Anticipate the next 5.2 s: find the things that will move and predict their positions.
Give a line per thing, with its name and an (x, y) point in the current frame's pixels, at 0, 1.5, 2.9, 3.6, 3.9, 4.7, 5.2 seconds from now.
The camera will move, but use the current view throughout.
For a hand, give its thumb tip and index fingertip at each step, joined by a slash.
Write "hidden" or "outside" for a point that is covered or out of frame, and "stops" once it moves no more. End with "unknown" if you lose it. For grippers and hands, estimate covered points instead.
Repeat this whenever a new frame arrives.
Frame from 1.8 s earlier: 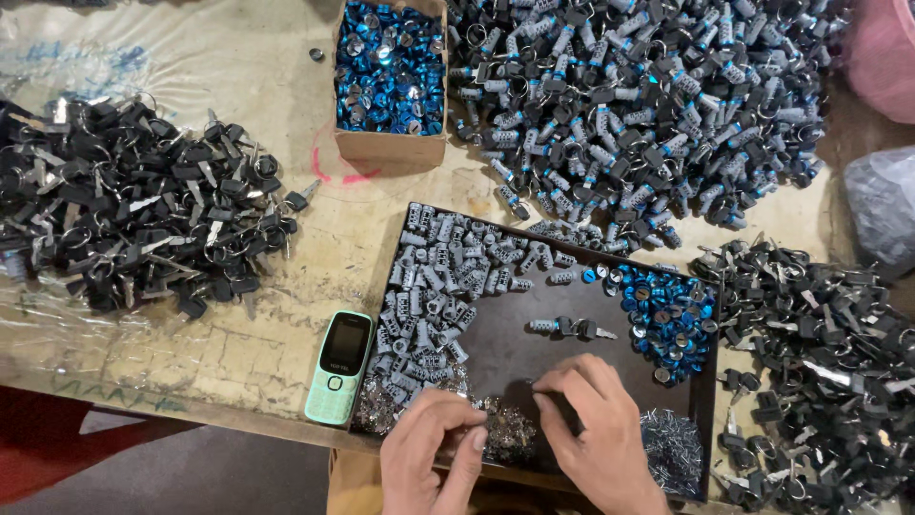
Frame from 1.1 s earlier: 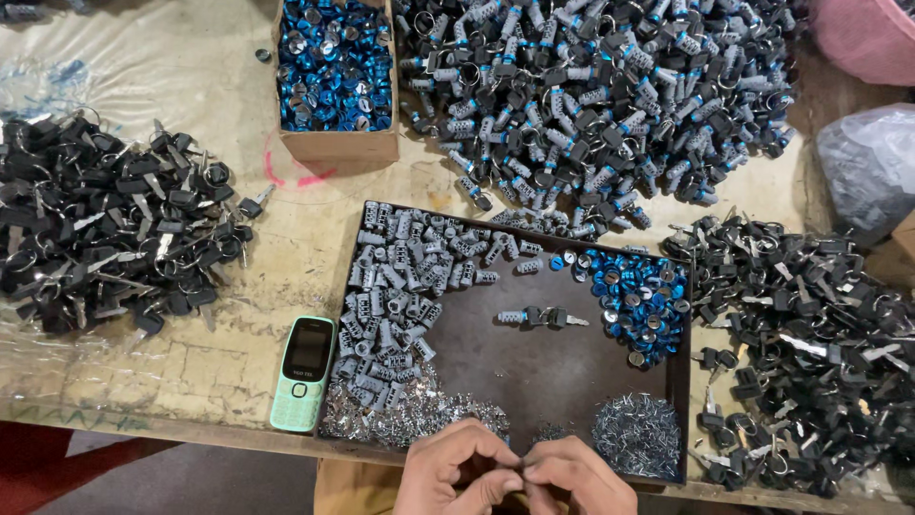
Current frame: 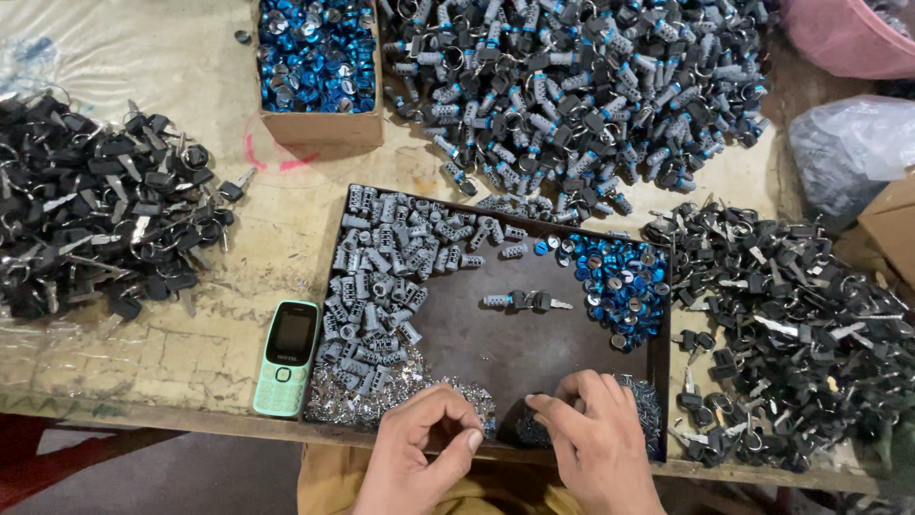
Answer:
left hand: (474, 437)/(467, 432) (518, 435)/(512, 438) (515, 434)/(508, 436) (522, 423)/(518, 431) (516, 428)/(511, 433) (459, 411)/(451, 416) (420, 407)/(411, 413)
right hand: (543, 417)/(533, 399) (541, 442)/(537, 438) (660, 421)/(664, 428) (534, 437)/(544, 436) (530, 439)/(541, 439) (505, 352)/(514, 331) (444, 308)/(433, 278)

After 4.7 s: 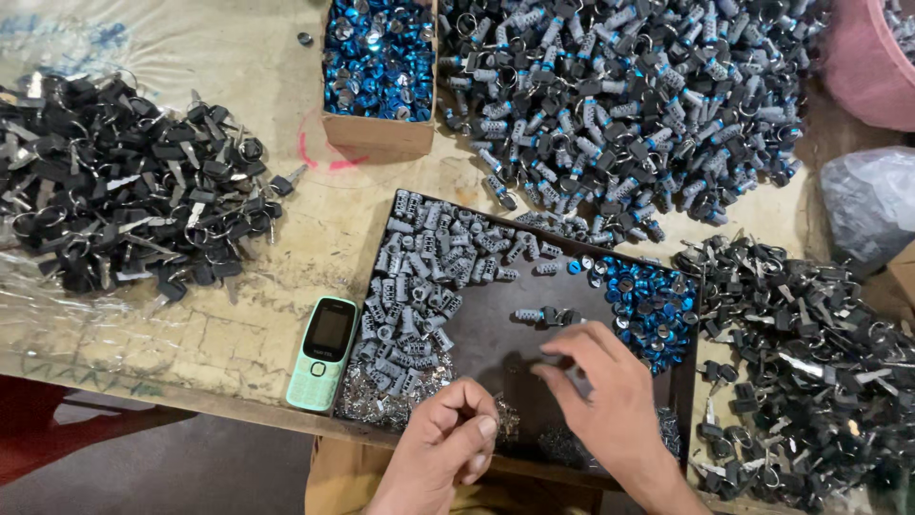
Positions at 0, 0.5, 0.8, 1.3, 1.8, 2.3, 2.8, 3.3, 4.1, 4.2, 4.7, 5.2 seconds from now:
grey lock cylinder with blue cap and black keys: (548, 316) (548, 316) (548, 316) (548, 316) (548, 316) (548, 316) (548, 316) (548, 316) (548, 316) (548, 316) (548, 316) (577, 348)
grey slotted lock cylinder: hidden (494, 303) (499, 404) (540, 434) (543, 447) (536, 451) (529, 428) (530, 431) (531, 434) (530, 437) (508, 423) (487, 410)
shiny blue lock cap: hidden hidden hidden hidden hidden hidden hidden hidden (538, 434) (537, 438) (518, 423) (499, 409)
left hand: (495, 421)/(487, 425) (458, 413)/(449, 419) (483, 414)/(475, 415) (523, 440)/(513, 439) (528, 443)/(517, 437) (528, 447)/(506, 447) (526, 442)/(521, 433) (493, 423)/(491, 411) (531, 450)/(523, 440) (530, 448)/(522, 439) (532, 433)/(529, 423) (495, 416)/(494, 402)
right hand: (545, 367)/(556, 347) (491, 319)/(484, 289) (508, 414)/(506, 388) (548, 441)/(542, 415) (550, 442)/(537, 417) (549, 446)/(539, 427) (520, 458)/(536, 424) (578, 263)/(578, 254) (552, 440)/(539, 419) (547, 444)/(535, 421) (524, 463)/(545, 411) (586, 368)/(595, 344)

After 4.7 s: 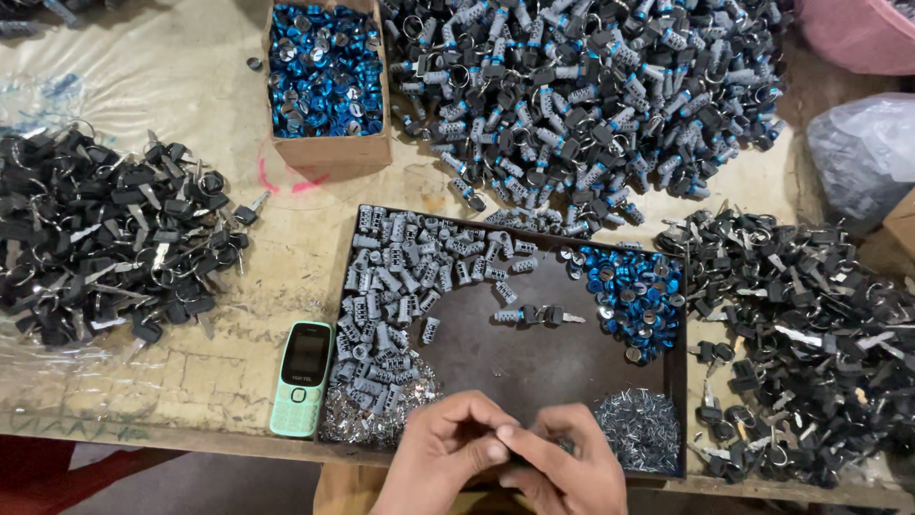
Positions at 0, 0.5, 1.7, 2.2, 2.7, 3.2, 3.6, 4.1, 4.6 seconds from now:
grey lock cylinder with blue cap and black keys: (536, 316) (558, 346) hidden hidden hidden hidden hidden hidden hidden
grey slotted lock cylinder: (483, 434) (462, 422) hidden hidden hidden hidden hidden hidden hidden
shiny blue lock cap: (494, 433) (474, 420) hidden hidden hidden hidden hidden hidden hidden
left hand: (506, 442)/(504, 432) (470, 427)/(469, 413) (443, 433)/(437, 410) (456, 420)/(449, 422) (499, 468)/(497, 462) (491, 434)/(482, 440) (478, 433)/(469, 433) (483, 443)/(472, 441) (529, 452)/(522, 453)
right hand: (504, 472)/(518, 418) (558, 370)/(564, 345) (673, 346)/(702, 302) (499, 391)/(504, 382) (565, 442)/(578, 416) (571, 432)/(575, 417) (546, 428)/(545, 414) (575, 399)/(578, 391) (550, 447)/(549, 445)

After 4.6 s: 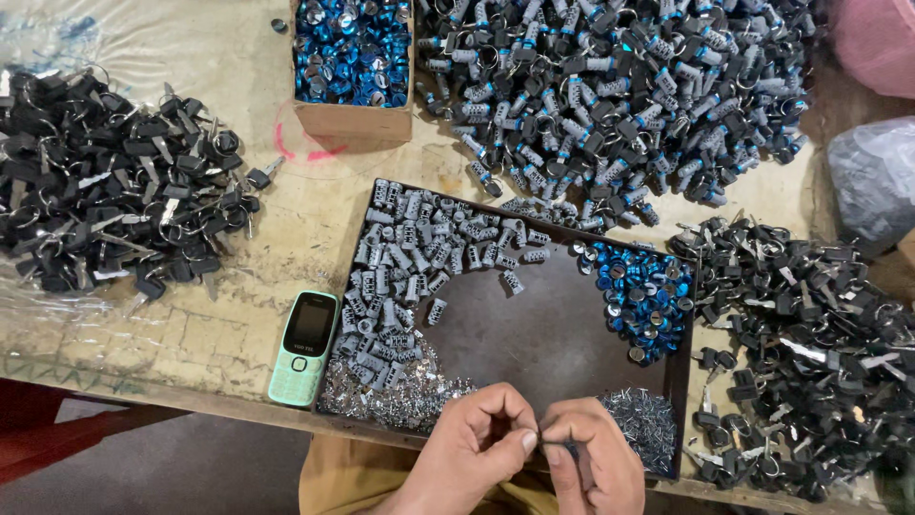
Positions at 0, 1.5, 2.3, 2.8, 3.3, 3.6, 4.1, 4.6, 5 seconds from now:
grey slotted lock cylinder: (510, 282) (510, 282) (510, 282) (510, 282) (510, 282) (510, 282) (510, 282) (510, 282) (484, 285)
left hand: (531, 439)/(524, 439) (540, 422)/(532, 426) (541, 435)/(536, 433) (551, 461)/(540, 457) (546, 440)/(538, 446) (541, 438)/(535, 444) (538, 439)/(531, 437) (525, 432)/(517, 431) (487, 413)/(478, 414)
right hand: (553, 435)/(552, 433) (660, 453)/(663, 437) (681, 450)/(676, 431) (684, 428)/(681, 429) (559, 450)/(569, 452) (557, 448)/(567, 448) (546, 447)/(559, 447) (547, 423)/(559, 402) (470, 291)/(469, 271)

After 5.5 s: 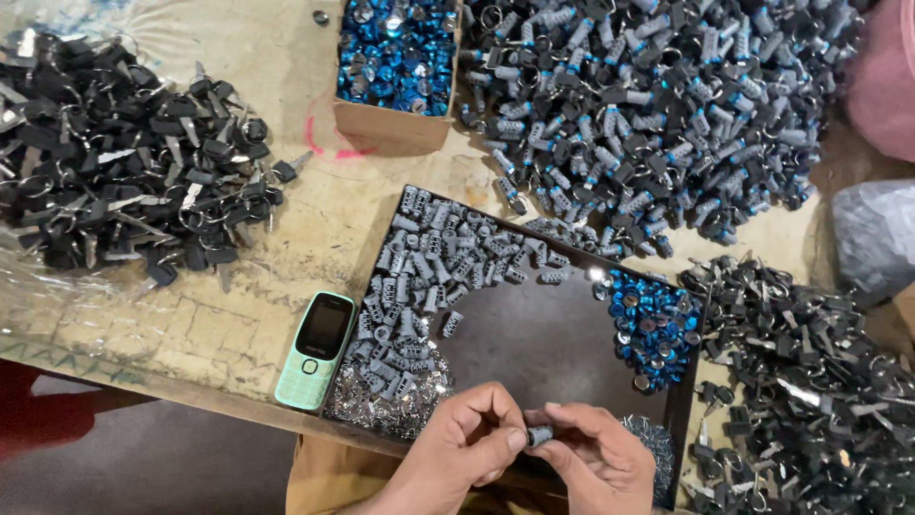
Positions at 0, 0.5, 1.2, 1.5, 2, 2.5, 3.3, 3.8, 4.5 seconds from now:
grey slotted lock cylinder: (539, 435) (546, 462) (539, 472) hidden hidden hidden hidden hidden (516, 421)
shiny blue lock cap: hidden hidden hidden hidden hidden (622, 330) (543, 461) (538, 446) (532, 427)
left hand: (522, 435)/(512, 437) (538, 468)/(522, 467) (540, 479)/(518, 478) (542, 486)/(552, 461) (506, 436)/(511, 423) (507, 448)/(514, 429) (550, 480)/(543, 469) (575, 486)/(577, 472) (546, 433)/(553, 417)
right hand: (547, 444)/(551, 420) (554, 468)/(558, 448) (546, 479)/(559, 463) (530, 472)/(560, 462) (616, 342)/(622, 332) (623, 358)/(620, 337) (560, 474)/(552, 452) (551, 490)/(578, 462) (898, 503)/(912, 502)

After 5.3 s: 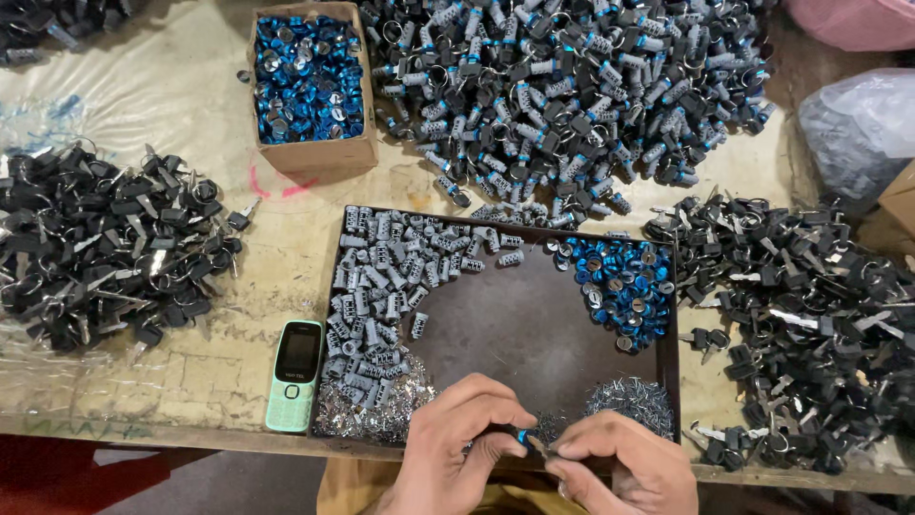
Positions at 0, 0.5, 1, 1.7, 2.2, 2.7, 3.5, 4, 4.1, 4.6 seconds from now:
grey slotted lock cylinder: (508, 433) hidden hidden (492, 311) stops
shiny blue lock cap: (522, 436) hidden hidden (505, 306) stops
pair of black-headed keys on a ring: (548, 451) (537, 444) (523, 430) (531, 302) stops
left hand: (516, 437)/(521, 417) (493, 463)/(514, 439) (477, 434)/(488, 418) (365, 397)/(354, 383) (371, 398)/(365, 386) (436, 434)/(426, 424) (481, 453)/(477, 453) (482, 456)/(476, 457) (484, 452)/(477, 453) (519, 449)/(513, 448)
right hand: (563, 462)/(570, 452) (543, 458)/(547, 445) (521, 432)/(520, 422) (452, 396)/(424, 380) (446, 395)/(434, 384) (469, 421)/(465, 409) (584, 430)/(582, 407) (568, 407)/(566, 389) (564, 400)/(564, 385) (546, 445)/(542, 449)

